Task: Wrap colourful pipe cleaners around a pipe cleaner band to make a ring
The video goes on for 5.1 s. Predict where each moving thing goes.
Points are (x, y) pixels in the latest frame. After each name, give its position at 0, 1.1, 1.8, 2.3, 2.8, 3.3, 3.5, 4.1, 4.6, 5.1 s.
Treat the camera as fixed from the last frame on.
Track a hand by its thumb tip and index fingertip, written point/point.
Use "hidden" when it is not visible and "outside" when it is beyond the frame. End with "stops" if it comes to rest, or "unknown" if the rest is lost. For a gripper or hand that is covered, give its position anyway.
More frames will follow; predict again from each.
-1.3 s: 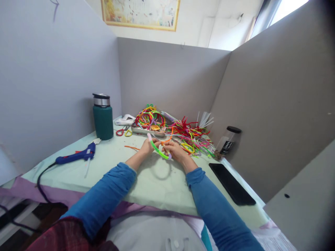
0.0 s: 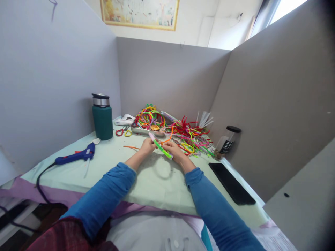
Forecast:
green, pink and lilac pipe cleaner band: (161, 149) (164, 147) (158, 156) (158, 156) (156, 158) (157, 158) (157, 158) (157, 157) (159, 151) (160, 151)

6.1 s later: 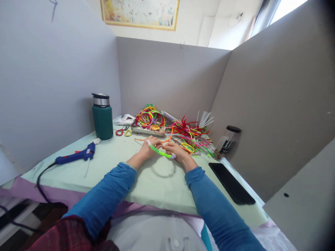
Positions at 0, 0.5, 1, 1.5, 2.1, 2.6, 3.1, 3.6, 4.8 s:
green, pink and lilac pipe cleaner band: (160, 153) (161, 158) (162, 160) (163, 173) (165, 170) (165, 160) (163, 158) (157, 163) (157, 159)
left hand: (162, 145)/(161, 147) (162, 149)/(160, 152) (163, 151)/(161, 152) (164, 151)/(161, 153) (164, 152)/(160, 154) (164, 146)/(162, 145) (164, 145)/(162, 146) (164, 144)/(161, 146) (162, 144)/(158, 150)
right hand: (163, 148)/(165, 149) (162, 152)/(164, 154) (162, 153)/(164, 155) (163, 150)/(165, 155) (164, 155)/(164, 157) (164, 148)/(164, 151) (164, 145)/(166, 148) (163, 143)/(162, 148) (162, 146)/(162, 146)

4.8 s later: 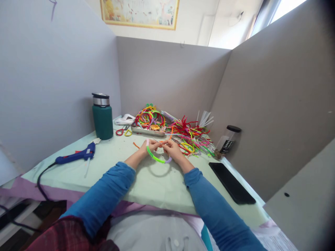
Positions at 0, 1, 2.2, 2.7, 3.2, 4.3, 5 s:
green, pink and lilac pipe cleaner band: (157, 159) (156, 157) (158, 157) (157, 159) (156, 159) (158, 160) (166, 166)

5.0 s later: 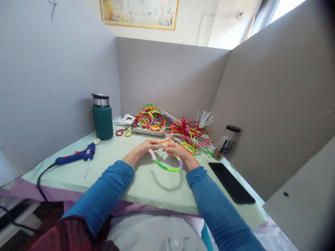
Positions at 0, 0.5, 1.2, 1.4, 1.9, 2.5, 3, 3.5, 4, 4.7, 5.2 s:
green, pink and lilac pipe cleaner band: (165, 167) (163, 158) (167, 143) (169, 141) (163, 148) (161, 149) (163, 153) (163, 145) (175, 150) (163, 160) (162, 160)
orange pipe cleaner: (163, 142) (163, 143) (163, 144) (163, 143) (164, 143) (164, 143) (163, 142) (160, 141) (158, 138) (165, 136) (167, 137)
right hand: (165, 151)/(164, 152) (163, 149)/(165, 152) (165, 146)/(162, 144) (165, 146)/(161, 142) (165, 145)/(162, 143) (162, 148)/(159, 144) (161, 149)/(158, 149) (165, 146)/(165, 145) (163, 142)/(164, 142) stops

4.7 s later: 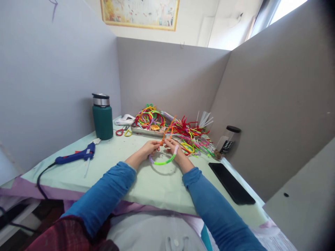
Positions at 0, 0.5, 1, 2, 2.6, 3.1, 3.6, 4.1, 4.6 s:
green, pink and lilac pipe cleaner band: (163, 160) (162, 160) (160, 165) (158, 164) (158, 164) (158, 163) (159, 169) stops
orange pipe cleaner: (165, 136) (167, 137) (172, 135) (169, 137) (168, 140) (168, 142) (168, 141) (167, 142) (169, 137)
left hand: (162, 146)/(163, 146) (162, 147)/(163, 146) (159, 146)/(161, 145) (159, 144)/(159, 146) (160, 143)/(158, 146) (159, 142)/(158, 144) (165, 146)/(162, 149) (167, 151)/(163, 154) (166, 147)/(161, 150)
right hand: (165, 141)/(163, 141) (166, 142)/(164, 141) (168, 142)/(166, 141) (160, 148)/(159, 148) (162, 146)/(161, 147) (166, 144)/(164, 148) (168, 141)/(169, 145) (168, 140)/(166, 143) (164, 143)/(163, 147)

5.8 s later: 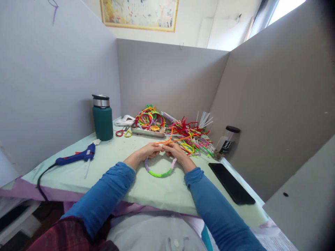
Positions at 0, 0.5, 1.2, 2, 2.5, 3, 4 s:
green, pink and lilac pipe cleaner band: (160, 172) (160, 171) (160, 172) (158, 168) (158, 167) (157, 165) (157, 163)
left hand: (165, 148)/(161, 152) (165, 148)/(160, 151) (166, 150)/(162, 151) (163, 147)/(159, 148) (163, 143)/(159, 148) (161, 142)/(157, 146) (160, 142)/(156, 146)

